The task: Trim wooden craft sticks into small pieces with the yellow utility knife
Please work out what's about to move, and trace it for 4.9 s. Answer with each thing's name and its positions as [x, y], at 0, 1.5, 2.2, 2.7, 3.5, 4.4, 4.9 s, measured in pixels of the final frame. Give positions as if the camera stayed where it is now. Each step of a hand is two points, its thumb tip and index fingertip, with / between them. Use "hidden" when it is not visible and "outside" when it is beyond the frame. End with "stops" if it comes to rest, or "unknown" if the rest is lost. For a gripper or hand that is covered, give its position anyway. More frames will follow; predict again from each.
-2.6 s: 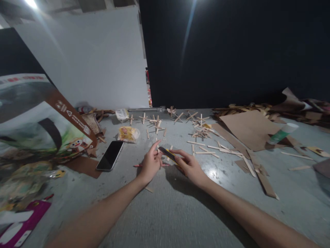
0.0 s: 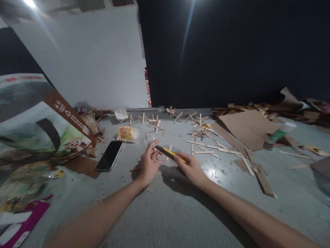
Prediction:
left hand: [159, 150]/[159, 141] [162, 149]/[158, 145] [162, 149]/[158, 145] [163, 150]/[157, 145] [161, 149]/[153, 136] [163, 151]/[156, 137] [160, 152]/[148, 137]
right hand: [172, 155]/[168, 159] [178, 156]/[172, 157] [178, 156]/[172, 157] [178, 156]/[172, 157] [179, 152]/[175, 157] [178, 152]/[174, 158] [176, 157]/[171, 156]

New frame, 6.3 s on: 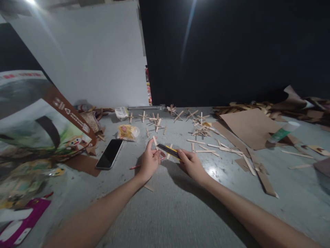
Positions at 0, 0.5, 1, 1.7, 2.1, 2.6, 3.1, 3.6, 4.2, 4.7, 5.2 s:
yellow and black utility knife: [173, 152] [173, 152] [172, 156] [173, 151] [173, 151] [173, 151] [173, 150] [175, 150] [176, 149] [176, 144] [177, 146]
left hand: [161, 150]/[156, 138] [161, 150]/[156, 138] [160, 155]/[157, 139] [162, 148]/[159, 144] [162, 148]/[160, 144] [159, 149]/[160, 145] [162, 148]/[157, 144] [161, 144]/[159, 149] [155, 147]/[156, 147] stops
right hand: [176, 149]/[177, 160] [177, 148]/[178, 160] [176, 150]/[174, 161] [178, 148]/[176, 158] [178, 149]/[176, 159] [176, 149]/[176, 160] [179, 148]/[177, 157] [179, 147]/[177, 156] [180, 147]/[179, 158] [180, 147]/[176, 147] [177, 151]/[174, 144]

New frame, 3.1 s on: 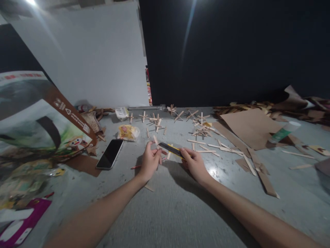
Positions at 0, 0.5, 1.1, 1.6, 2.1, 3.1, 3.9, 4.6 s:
yellow and black utility knife: [174, 150] [175, 150] [176, 149] [177, 144] [178, 146] [178, 146] [176, 151] [177, 149]
left hand: [163, 148]/[158, 144] [161, 144]/[159, 149] [155, 147]/[156, 147] [156, 149]/[157, 146] [156, 149]/[156, 146] [156, 150]/[156, 145] [156, 150]/[156, 145] [161, 144]/[160, 148]
right hand: [179, 148]/[177, 157] [179, 147]/[177, 156] [180, 147]/[180, 158] [180, 148]/[176, 148] [177, 151]/[175, 144] [176, 152]/[172, 146] [173, 156]/[169, 148] [175, 152]/[171, 149]

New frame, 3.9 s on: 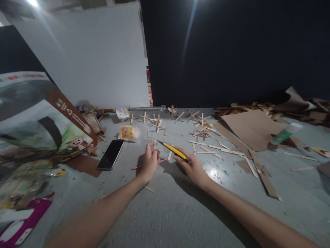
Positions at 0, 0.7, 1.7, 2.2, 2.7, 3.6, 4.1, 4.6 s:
left hand: [157, 151]/[156, 146] [161, 145]/[161, 149] [159, 144]/[158, 149] [159, 146]/[158, 150] [159, 146]/[159, 151] [157, 147]/[158, 151] stops

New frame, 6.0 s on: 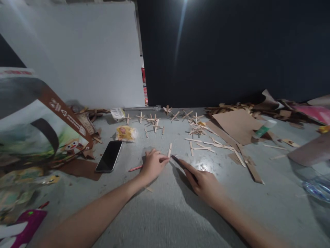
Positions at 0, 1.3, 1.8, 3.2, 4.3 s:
yellow and black utility knife: [184, 167] [181, 170] [183, 168] [180, 162] [179, 161]
short wooden craft stick: [171, 156] [172, 158] [171, 156] [169, 148] [169, 149]
left hand: [168, 160]/[170, 161] [169, 159]/[169, 162] [168, 158]/[169, 160] [169, 152]/[168, 154] [168, 155]/[169, 156]

